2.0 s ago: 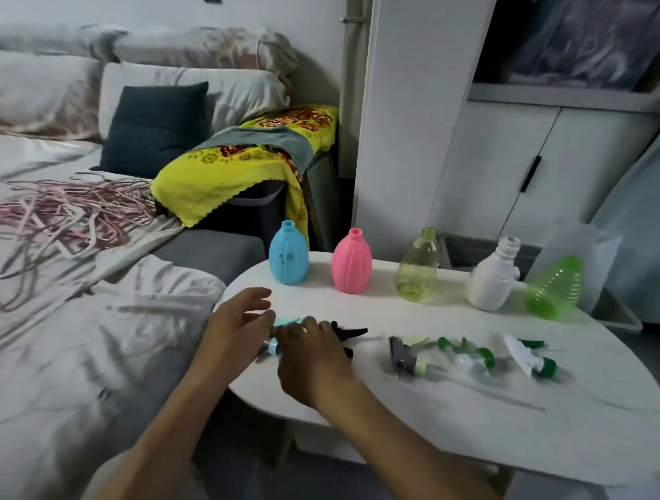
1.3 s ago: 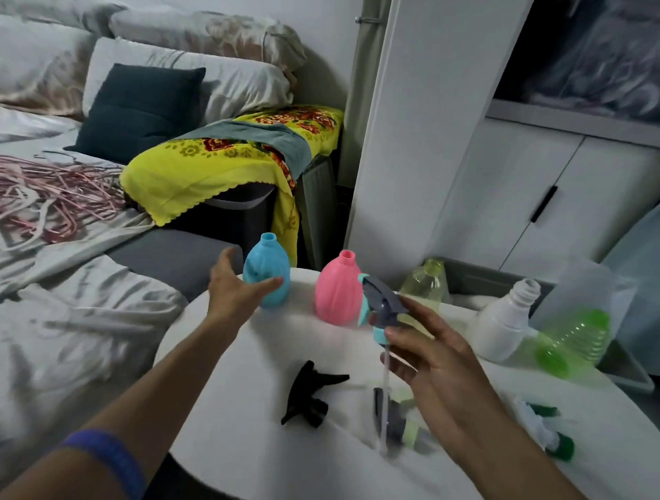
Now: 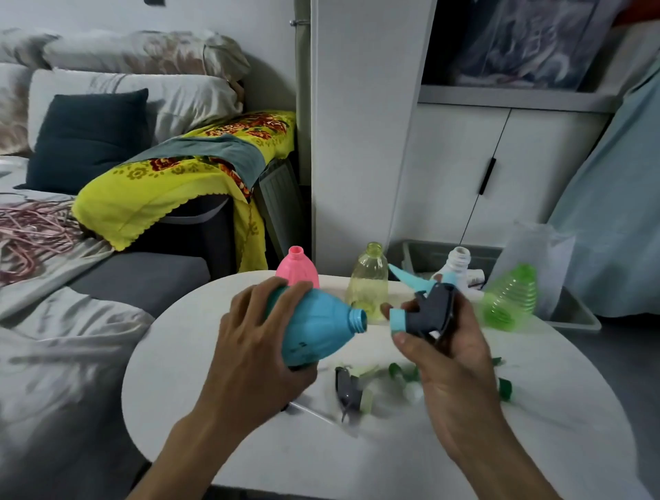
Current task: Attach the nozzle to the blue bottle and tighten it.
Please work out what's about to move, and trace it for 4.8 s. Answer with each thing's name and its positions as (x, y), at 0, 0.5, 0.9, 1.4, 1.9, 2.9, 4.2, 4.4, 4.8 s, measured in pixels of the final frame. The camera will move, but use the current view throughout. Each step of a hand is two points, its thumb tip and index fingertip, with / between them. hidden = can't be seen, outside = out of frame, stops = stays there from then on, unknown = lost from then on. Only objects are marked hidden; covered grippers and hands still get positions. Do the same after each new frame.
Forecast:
blue plastic bottle: (312, 325) (315, 336) (318, 336) (316, 350) (315, 345) (367, 422) (395, 395) (390, 389) (373, 368)
grey spray nozzle with blue trigger: (431, 311) (399, 331) (400, 328) (381, 359) (404, 364) (405, 293) (464, 313) (462, 311) (455, 316)
left hand: (313, 368)/(304, 288) (310, 381)/(312, 298) (311, 384)/(314, 300) (304, 396)/(318, 311) (306, 390)/(319, 305) (371, 437)/(388, 391) (416, 465)/(396, 361) (411, 455)/(388, 351) (394, 430)/(376, 334)
right hand: (390, 339)/(417, 287) (364, 362)/(379, 307) (366, 356)/(387, 296) (368, 371)/(361, 333) (363, 363)/(370, 331) (412, 323)/(378, 310) (402, 319)/(432, 349) (400, 314)/(426, 346) (411, 299)/(380, 316)

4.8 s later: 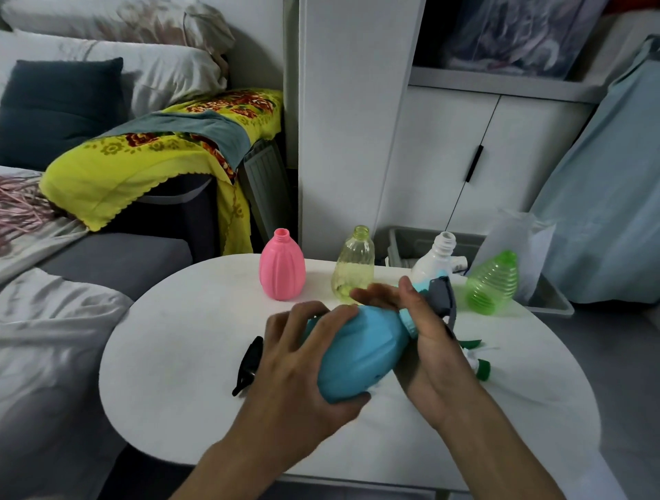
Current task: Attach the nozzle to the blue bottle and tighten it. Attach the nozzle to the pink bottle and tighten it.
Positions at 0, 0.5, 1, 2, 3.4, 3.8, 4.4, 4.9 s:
blue plastic bottle: (358, 348) (363, 333) (367, 348) (364, 363) (210, 258) stops
grey spray nozzle with blue trigger: (439, 299) (457, 300) (457, 298) (426, 299) (202, 203) stops
pink plastic bottle: (282, 266) (282, 266) (282, 266) (282, 266) (282, 266) (282, 266) (298, 246) (282, 281)
black spray nozzle: (249, 364) (249, 364) (249, 364) (249, 364) (253, 360) (340, 265) (447, 241) (470, 232)
left hand: (377, 408)/(361, 315) (348, 346)/(316, 283) (377, 415)/(362, 319) (389, 429)/(361, 319) (204, 287)/(185, 261) (270, 280)/(254, 246) (311, 286)/(281, 238) (284, 331)/(266, 260)
right hand: (397, 281)/(366, 297) (419, 271)/(403, 295) (421, 271)/(404, 297) (384, 285)/(378, 314) (256, 385)/(268, 374) (339, 296)/(342, 283) (424, 269)/(424, 260) (455, 255)/(453, 244)

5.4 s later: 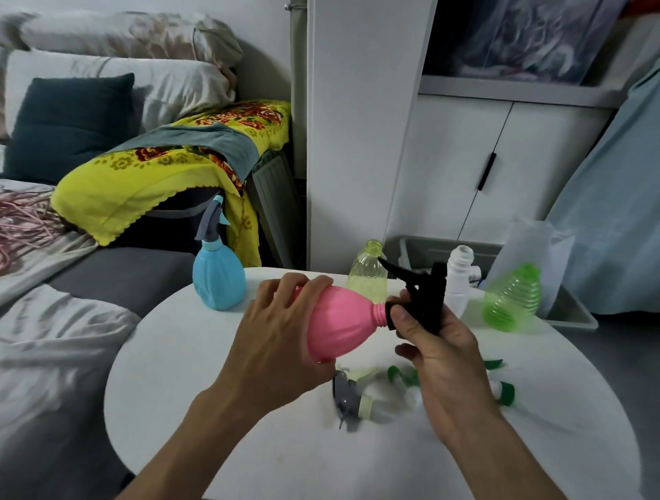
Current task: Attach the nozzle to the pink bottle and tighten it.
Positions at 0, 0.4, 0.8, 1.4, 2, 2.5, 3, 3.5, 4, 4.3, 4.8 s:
pink plastic bottle: (338, 322) (336, 325) (335, 326) (328, 321) (337, 340) (372, 390) (395, 382) (408, 386) (409, 379) (329, 303) (292, 279)
black spray nozzle: (423, 294) (417, 306) (412, 302) (397, 329) (415, 378) (431, 274) (446, 282) (468, 295) (475, 315) (350, 247) (292, 232)
left hand: (336, 367)/(324, 282) (333, 374)/(325, 287) (335, 373)/(325, 286) (321, 365)/(320, 282) (335, 386)/(343, 300) (368, 370)/(393, 348) (406, 427)/(408, 335) (424, 453)/(411, 339) (428, 447)/(400, 322) (350, 338)/(310, 272) (312, 298)/(275, 256)
right hand: (395, 318)/(396, 298) (386, 335)/(387, 308) (387, 334)/(406, 291) (379, 345)/(383, 328) (397, 319)/(392, 333) (435, 298)/(400, 284) (428, 298)/(415, 307) (427, 305)/(447, 334) (424, 301)/(430, 321) (360, 338)/(373, 313) (364, 350)/(368, 339)

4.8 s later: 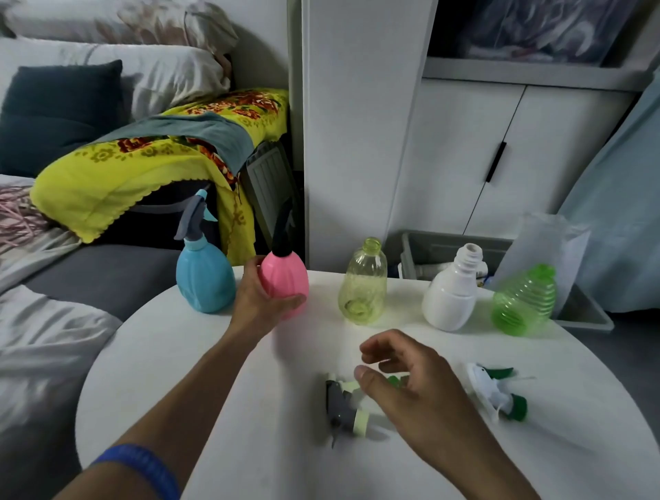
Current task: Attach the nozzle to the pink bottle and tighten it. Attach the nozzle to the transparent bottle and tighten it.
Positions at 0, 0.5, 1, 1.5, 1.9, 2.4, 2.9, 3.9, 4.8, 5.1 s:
transparent yellowish bottle: (364, 283) (364, 283) (364, 283) (379, 296) (318, 331) (335, 337) (329, 340) (324, 389) (333, 380) (338, 380)
grey spray nozzle with pale yellow trigger: (343, 408) (338, 409) (516, 269) (630, 265) (603, 279) (499, 274) (413, 309) (404, 379) (413, 376) (418, 382)
left hand: (305, 300)/(266, 255) (273, 298)/(241, 273) (356, 290)/(333, 258) (393, 311)/(360, 272) (315, 371)/(308, 300) (322, 381)/(321, 308) (315, 383)/(319, 310) (320, 429)/(338, 352) (321, 416)/(334, 343) (322, 412)/(337, 342)
right hand: (357, 366)/(362, 353) (357, 423)/(352, 409) (499, 287)/(493, 283) (606, 265)/(599, 270) (581, 274)/(567, 275) (477, 287)/(469, 276) (385, 339)/(412, 289) (385, 398)/(384, 370) (375, 393)/(384, 359) (378, 392)/(383, 349)

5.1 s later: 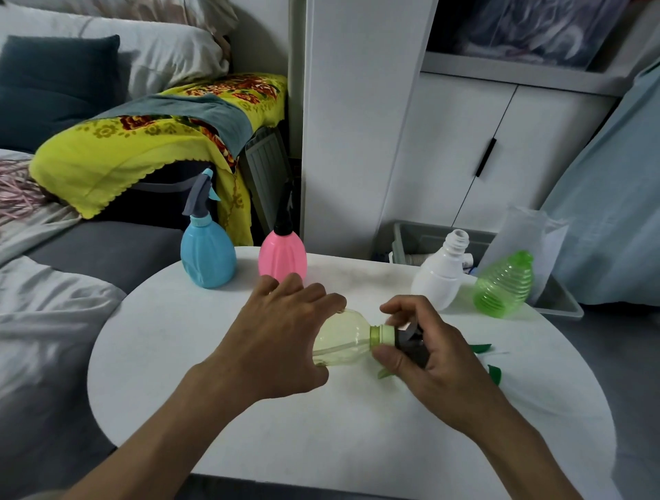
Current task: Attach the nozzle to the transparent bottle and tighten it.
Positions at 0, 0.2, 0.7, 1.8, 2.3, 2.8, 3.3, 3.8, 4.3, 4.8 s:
transparent yellowish bottle: (339, 338) (341, 337) (339, 336) (357, 413) (377, 372) (382, 402) (417, 398) (411, 397) (386, 317) (358, 247)
grey spray nozzle with pale yellow trigger: (408, 341) (410, 342) (406, 344) (431, 275) (451, 254) (467, 291) (488, 290) (506, 270) (414, 219) (375, 184)
left hand: (323, 370)/(336, 311) (322, 368)/(339, 310) (320, 367)/(335, 310) (380, 414)/(411, 394) (416, 386)/(403, 335) (412, 435)/(417, 370) (448, 420)/(431, 359) (427, 432)/(419, 370) (407, 359)/(377, 290) (338, 295)/(331, 261)
right hand: (374, 350)/(379, 314) (378, 342)/(382, 309) (368, 344)/(378, 306) (424, 309)/(387, 291) (427, 296)/(411, 284) (403, 313)/(428, 348) (416, 304)/(442, 341) (450, 289)/(472, 328) (361, 338)/(371, 291) (341, 259)/(372, 238)

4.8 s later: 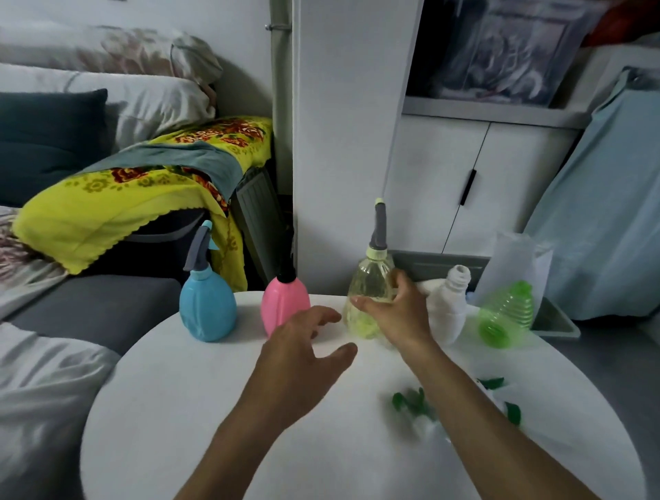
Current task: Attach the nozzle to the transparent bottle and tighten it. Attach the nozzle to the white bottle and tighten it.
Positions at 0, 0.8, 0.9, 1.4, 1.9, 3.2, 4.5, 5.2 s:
grey spray nozzle with pale yellow trigger: (378, 229) (372, 245) stops
white plastic bottle: (448, 307) (448, 307) (448, 307) (457, 320) (364, 365) (384, 379) (359, 419) (357, 415)
clear spray nozzle with green collar: (447, 417) (447, 417) (447, 417) (447, 417) (424, 413) (486, 316) (462, 415) (461, 416)
left hand: (354, 347)/(343, 311) (422, 372)/(415, 331) (423, 369)/(412, 323) (451, 396)/(418, 306) (394, 412)/(367, 342) (388, 428)/(375, 351) (350, 460)/(373, 391) (341, 452)/(366, 386)
right hand: (348, 303)/(376, 278) (448, 311)/(475, 298) (449, 295)/(491, 274) (442, 311)/(451, 295) (455, 430)/(429, 403) (465, 349)/(439, 324) (424, 437)/(431, 395) (418, 421)/(420, 360)

